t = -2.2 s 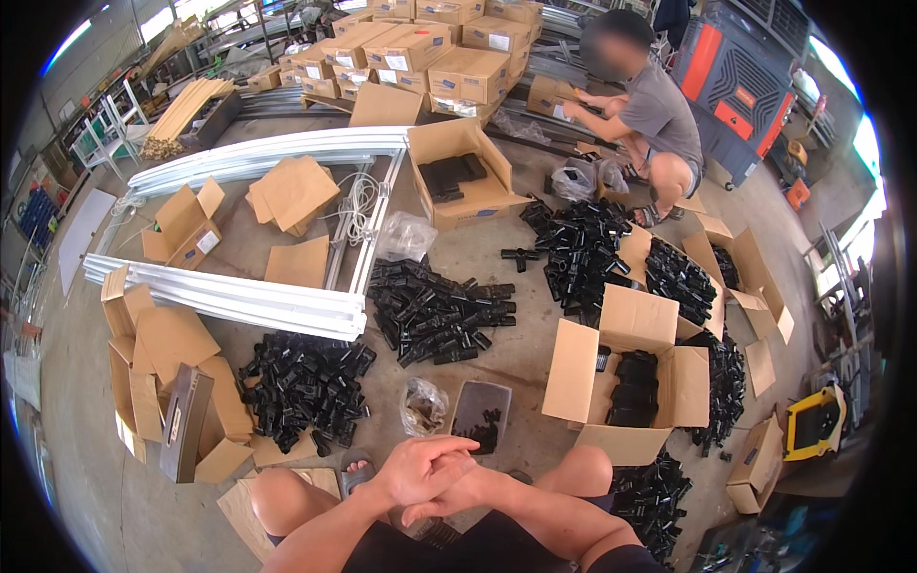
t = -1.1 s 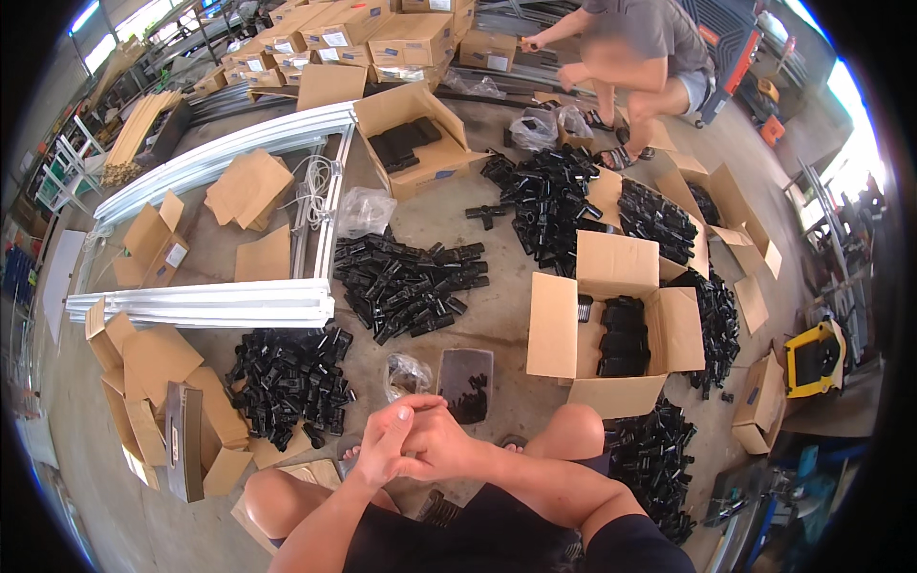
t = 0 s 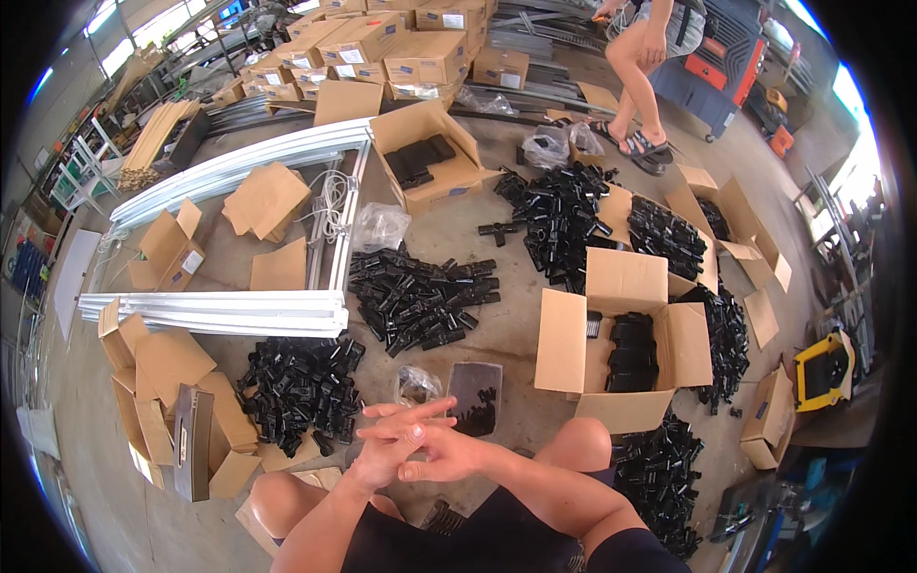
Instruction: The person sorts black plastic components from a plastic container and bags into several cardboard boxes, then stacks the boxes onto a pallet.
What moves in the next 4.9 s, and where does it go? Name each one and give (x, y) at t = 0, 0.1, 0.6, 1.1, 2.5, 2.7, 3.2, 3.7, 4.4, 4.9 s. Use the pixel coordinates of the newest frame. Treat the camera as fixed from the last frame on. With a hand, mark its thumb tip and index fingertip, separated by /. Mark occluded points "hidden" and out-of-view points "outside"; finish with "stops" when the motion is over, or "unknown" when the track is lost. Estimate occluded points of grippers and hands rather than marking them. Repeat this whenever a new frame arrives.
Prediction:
left hand: (423, 425)/(443, 402) (418, 417)/(443, 404) (419, 429)/(428, 393) (437, 417)/(421, 367) (454, 487)/(469, 462) (457, 490)/(474, 467) (453, 490)/(470, 471) (454, 490)/(471, 470) (456, 492)/(471, 468) (479, 515)/(494, 490)
right hand: (401, 478)/(364, 426) (399, 485)/(364, 426) (401, 501)/(368, 430) (407, 413)/(426, 337) (391, 437)/(372, 447) (393, 440)/(370, 445) (392, 441)/(370, 439) (393, 441)/(371, 442) (388, 432)/(370, 441) (413, 471)/(391, 462)

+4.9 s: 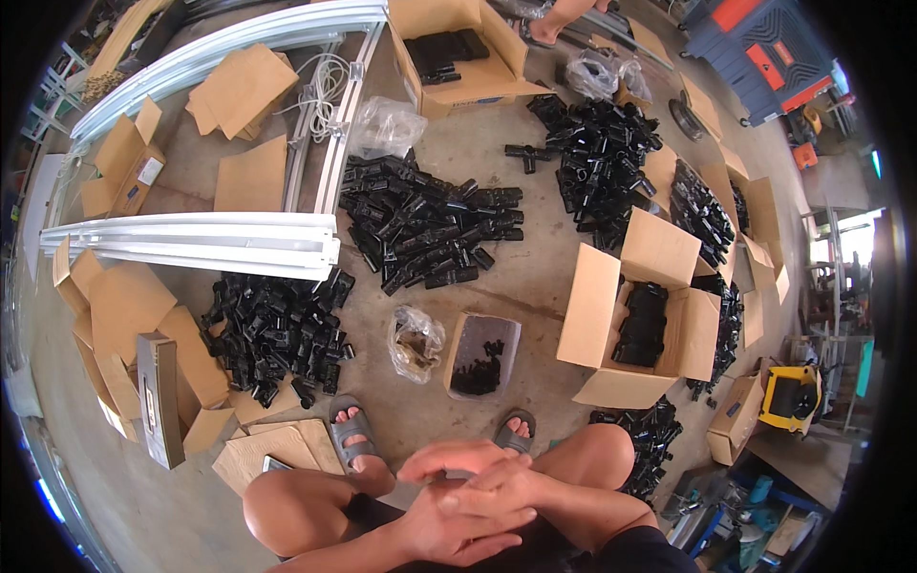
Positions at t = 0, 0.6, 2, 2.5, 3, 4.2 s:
left hand: (518, 540)/(538, 518) (482, 556)/(467, 546) (456, 23)/(440, 73) outside/(434, 12) (466, 23)/(447, 45) (526, 44)/(535, 61)
right hand: (447, 501)/(412, 481) (516, 547)/(519, 534) (763, 149)/(762, 171) outside outside outside

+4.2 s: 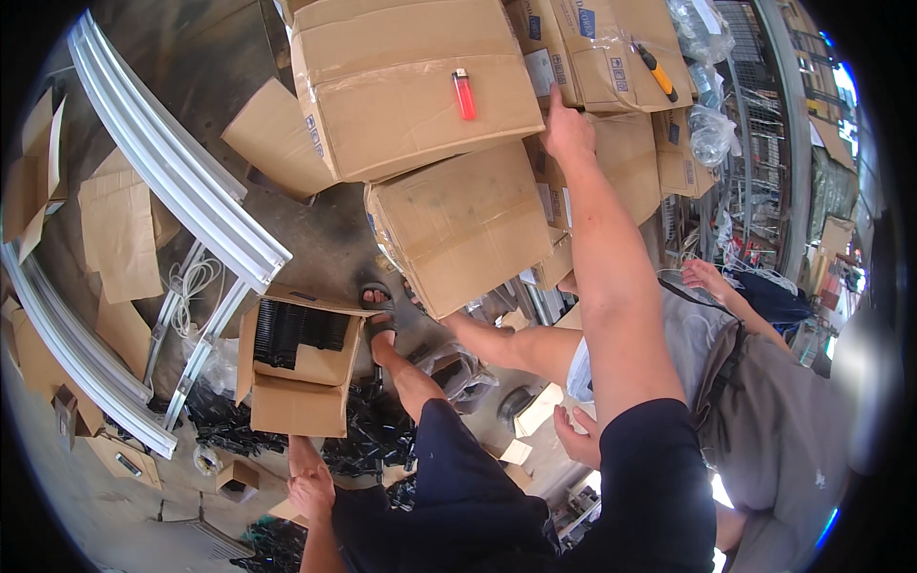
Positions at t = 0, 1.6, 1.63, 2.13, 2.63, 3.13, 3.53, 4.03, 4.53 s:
sealed cardboard box with crumpled white label: (619, 50) (619, 50) (619, 50) (619, 50) (619, 50) outside outside outside outside
left hand: (320, 467)/(316, 477) (402, 82)/(372, 44) (403, 82)/(372, 44) (396, 89)/(367, 49) (404, 53)/(378, 17) (401, 61)/(371, 23) (388, 77)/(357, 38) (386, 50)/(356, 12) (384, 50)/(348, 15)
right hand: (554, 126)/(559, 92) (522, 11)/outside (520, 12)/outside (487, 63)/(516, 48) (473, 67)/(512, 55) outside outside outside outside

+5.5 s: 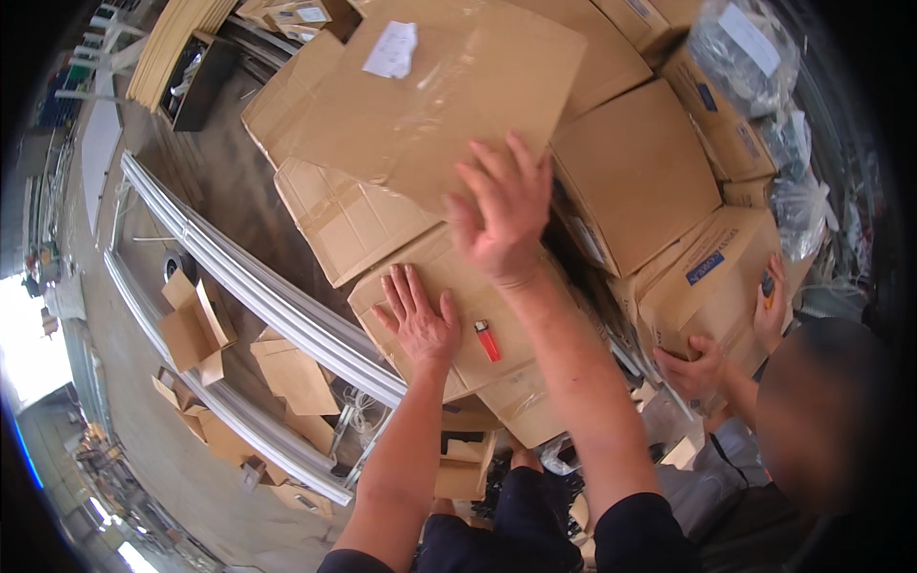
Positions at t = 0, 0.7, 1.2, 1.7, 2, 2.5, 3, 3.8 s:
sealed cardboard box with crumpled white label: (437, 97) (489, 77) (613, 131) stops
right hand: (451, 195)/(468, 166) (491, 167)/(497, 110) (617, 172)/(642, 148) (576, 274)/(596, 232) (590, 266)/(599, 225) (589, 259)/(600, 220) (583, 262)/(598, 219) (617, 394)/(651, 369)

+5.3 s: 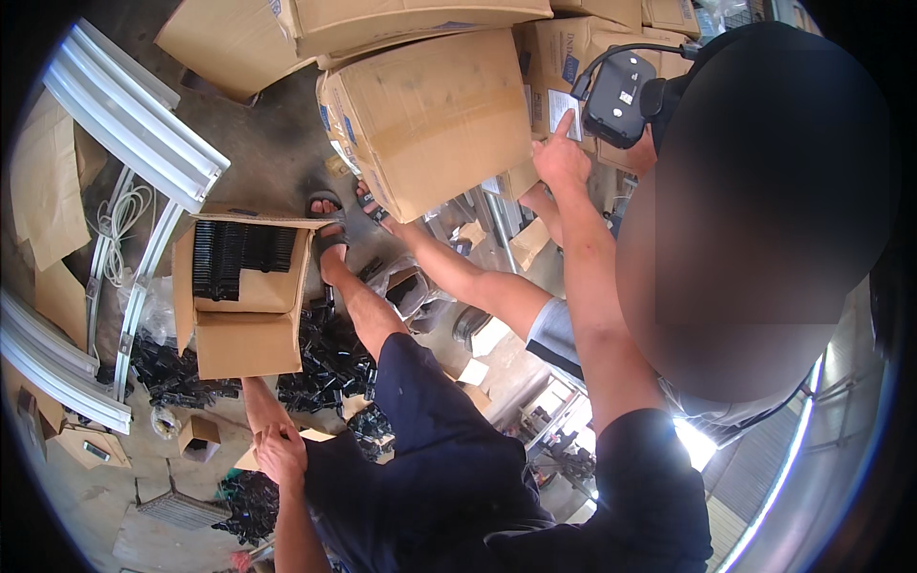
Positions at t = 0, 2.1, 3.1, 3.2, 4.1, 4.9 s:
left hand: (287, 427)/(283, 431) (320, 434)/(271, 430) (282, 497)/(255, 486) (270, 506)/(250, 492) (196, 517)/(195, 510) outside
right hand: (535, 143)/(574, 113) (375, 169)/(432, 133) (401, 371)/(408, 335) (417, 376)/(419, 340) (411, 455)/(413, 450) (451, 471)/(449, 466)

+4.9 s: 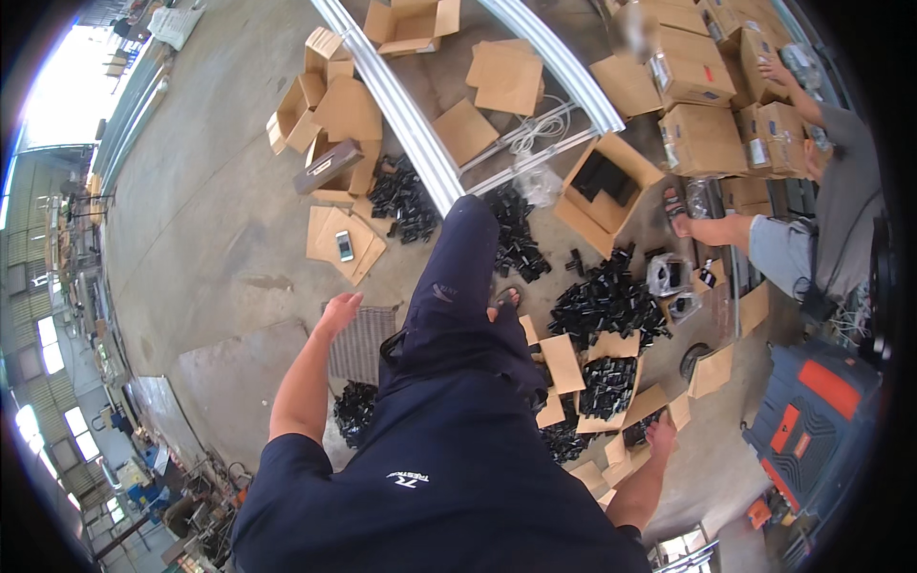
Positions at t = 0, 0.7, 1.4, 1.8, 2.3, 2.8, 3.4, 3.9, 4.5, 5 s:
small plastic container of black parts: (459, 311) (459, 311) (459, 311) (458, 318) (446, 301) (474, 300) stops
black plastic component: hidden hidden hidden hidden hidden hidden hidden (533, 348) (531, 359) (435, 329)
left hand: (360, 295)/(359, 303) (337, 344)/(338, 343) (358, 255)/(362, 255) (442, 253)/(446, 248) (448, 287)/(456, 281) (435, 297)/(445, 289) (435, 307)/(445, 300) (437, 305)/(445, 298) (437, 313)/(446, 307) (431, 328)/(441, 330)
right hand: (663, 412)/(657, 418) (544, 367)/(543, 367) (460, 344)/(469, 348) (457, 321)/(462, 326) (434, 297)/(438, 298) (458, 315)/(457, 316) (557, 357)/(560, 362) (531, 349)/(534, 352) (525, 363)/(523, 365) (436, 337)/(434, 332)

